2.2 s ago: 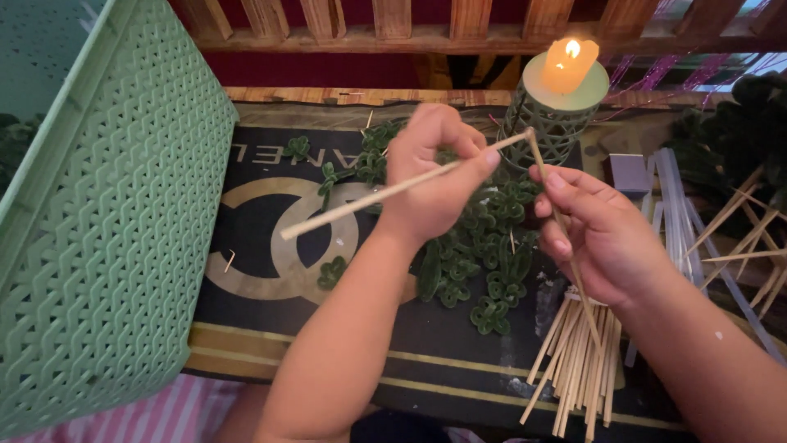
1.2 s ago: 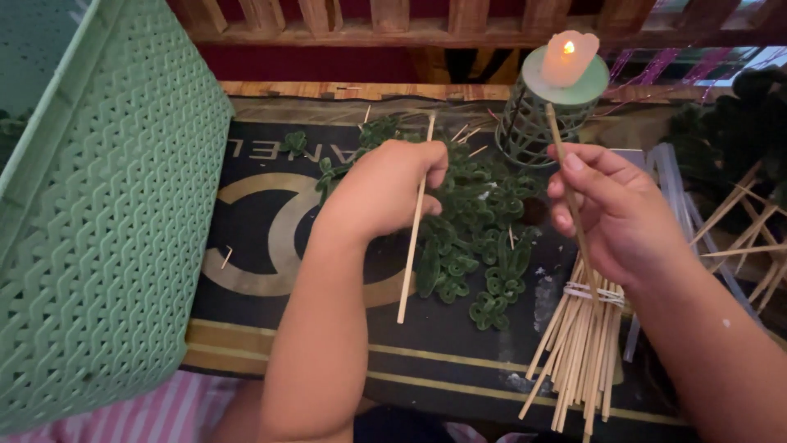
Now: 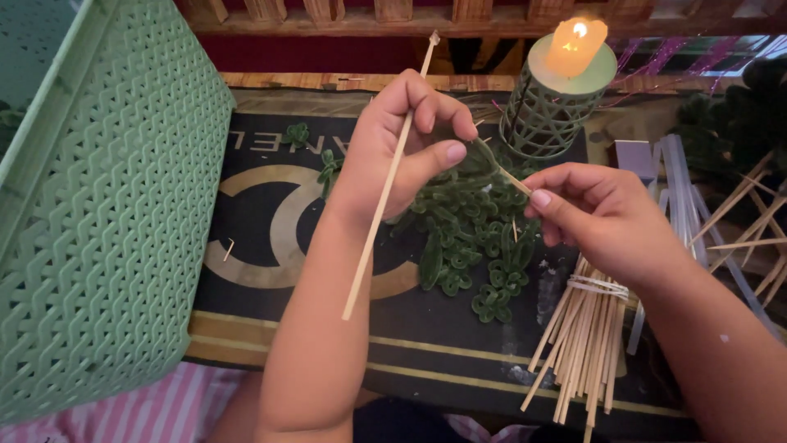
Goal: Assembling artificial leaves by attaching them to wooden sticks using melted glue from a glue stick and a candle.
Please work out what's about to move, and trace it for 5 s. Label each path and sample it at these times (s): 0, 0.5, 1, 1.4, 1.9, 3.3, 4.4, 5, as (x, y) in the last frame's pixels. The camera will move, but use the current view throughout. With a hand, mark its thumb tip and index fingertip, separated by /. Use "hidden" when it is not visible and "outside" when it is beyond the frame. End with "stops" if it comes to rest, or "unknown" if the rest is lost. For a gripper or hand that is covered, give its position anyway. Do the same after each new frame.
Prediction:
wooden stick with glue blob on tip: (391, 176) (417, 177) (450, 193) (427, 193) (399, 146) (484, 165) (480, 149) (478, 139)
plain wooden stem stick: (563, 217) (573, 220) (579, 222) (584, 224) (590, 226) (625, 170) (614, 170) (613, 168)
green pipe-cleaner leaf: (484, 156) (496, 154) (522, 161) (518, 157) (513, 170) (631, 51) (609, 48) (612, 52)
left hand: (464, 147)/(423, 130) (469, 142)/(436, 132) (499, 154)/(464, 152) (505, 154)/(462, 144) (500, 144)/(460, 132) (535, 153)/(553, 134) (523, 142)/(545, 121) (511, 125)/(538, 114)
right hand: (533, 196)/(519, 195) (537, 192)/(528, 193) (541, 181)/(567, 212) (552, 176)/(580, 205) (543, 198)/(574, 217) (617, 133)/(627, 131) (612, 153)/(619, 125) (612, 150)/(622, 124)

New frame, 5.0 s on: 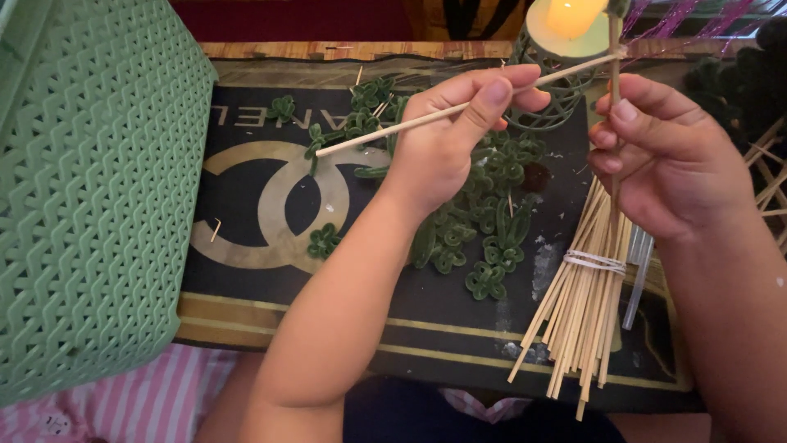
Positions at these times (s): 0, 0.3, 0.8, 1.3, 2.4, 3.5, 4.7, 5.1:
wooden stick with glue blob on tip: (470, 105) (467, 104) (464, 103) (460, 101) (455, 111) (448, 90) (464, 74) (463, 74)
plain wooden stem stick: (615, 135) (613, 136) (616, 134) (612, 136) (606, 146) (644, 114) stops
green pipe-cleaner leaf: (617, 5) (616, 7) (616, 10) (606, 13) (586, 21) hidden hidden hidden
left hand: (506, 88)/(535, 76) (500, 83)/(532, 76) (495, 82)/(531, 78) (483, 79)/(521, 74) (490, 92)/(520, 86) (495, 72)/(507, 46) (491, 56)/(517, 12) (493, 56)/(516, 15)
right hand: (614, 116)/(626, 87) (612, 116)/(624, 85) (614, 116)/(627, 90) (607, 117)/(620, 93) (599, 122)/(606, 98) (644, 83)/(659, 65) stops

